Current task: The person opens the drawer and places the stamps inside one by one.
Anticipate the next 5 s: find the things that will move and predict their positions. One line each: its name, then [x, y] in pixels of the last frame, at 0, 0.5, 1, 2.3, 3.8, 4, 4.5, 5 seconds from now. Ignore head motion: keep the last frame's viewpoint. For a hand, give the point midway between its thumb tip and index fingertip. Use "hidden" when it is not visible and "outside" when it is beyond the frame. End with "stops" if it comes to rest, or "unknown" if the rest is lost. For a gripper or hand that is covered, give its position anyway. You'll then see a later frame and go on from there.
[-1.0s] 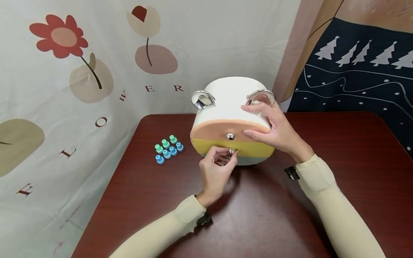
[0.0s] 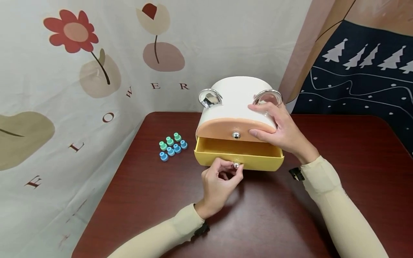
yellow drawer: [239, 155] [239, 160] [239, 166] stops
left hand: [232, 167] [232, 182] [232, 192] [175, 173] [159, 157] [158, 157] [158, 159] [159, 162]

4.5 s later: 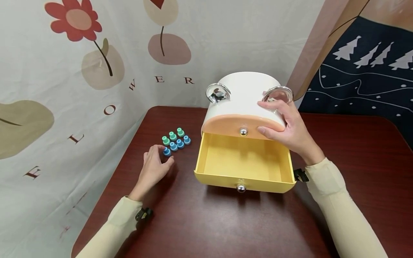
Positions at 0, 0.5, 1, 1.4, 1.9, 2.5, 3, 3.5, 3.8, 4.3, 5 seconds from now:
small blue stamp: [166, 152] [171, 158] [176, 157] [181, 152] [192, 146] [213, 150] [219, 154] stops
left hand: [161, 154] [162, 158] [167, 156] [171, 151] [180, 145] [205, 149] [213, 153] [214, 156] [215, 156] [210, 148] [183, 144]

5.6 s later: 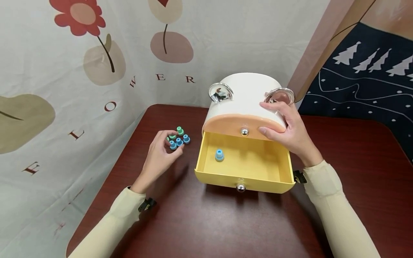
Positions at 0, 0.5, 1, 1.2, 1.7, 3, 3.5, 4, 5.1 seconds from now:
small blue stamp: [173, 145] [173, 145] [173, 145] [173, 146] [175, 149] [185, 144] [203, 146] [226, 153] [233, 162]
left hand: [174, 141] [168, 145] [167, 145] [167, 146] [167, 148] [175, 144] [194, 146] [219, 154] [227, 163]

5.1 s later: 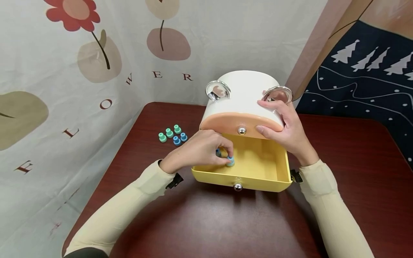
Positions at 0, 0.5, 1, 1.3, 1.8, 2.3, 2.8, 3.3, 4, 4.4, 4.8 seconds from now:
small blue stamp: [177, 140] [177, 140] [177, 140] [177, 140] [177, 140] [177, 140] [179, 142] [180, 150] [198, 146] [217, 156] [220, 161]
left hand: [225, 162] [226, 156] [207, 144] [192, 138] [173, 139] [170, 140] [171, 144] [171, 148] [188, 146] [207, 155] [213, 163]

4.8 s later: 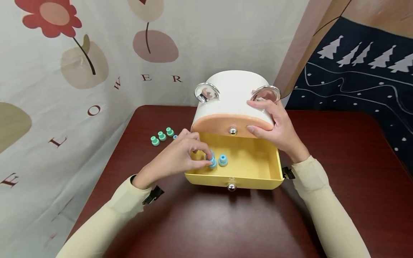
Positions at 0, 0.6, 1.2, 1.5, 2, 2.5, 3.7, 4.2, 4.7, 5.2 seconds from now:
small blue stamp: [176, 137] [176, 137] [176, 137] [176, 137] [176, 137] [176, 137] [181, 148] [179, 144] [181, 138] [202, 141]
left hand: [205, 166] [207, 169] [190, 156] [183, 148] [171, 141] [168, 142] [174, 148] [171, 145] [170, 138] [190, 142]

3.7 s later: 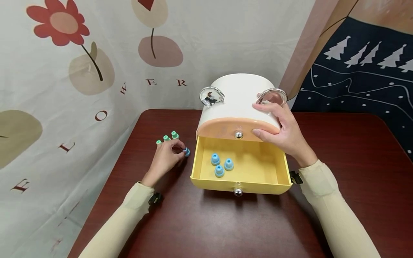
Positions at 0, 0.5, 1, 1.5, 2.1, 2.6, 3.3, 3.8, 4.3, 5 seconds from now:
small blue stamp: [187, 152] [184, 149] [186, 143] [208, 146] [227, 151] [229, 154] stops
left hand: [179, 151] [176, 149] [176, 142] [196, 146] [216, 152] [220, 154] [222, 155] [220, 155] [225, 185] [232, 197]

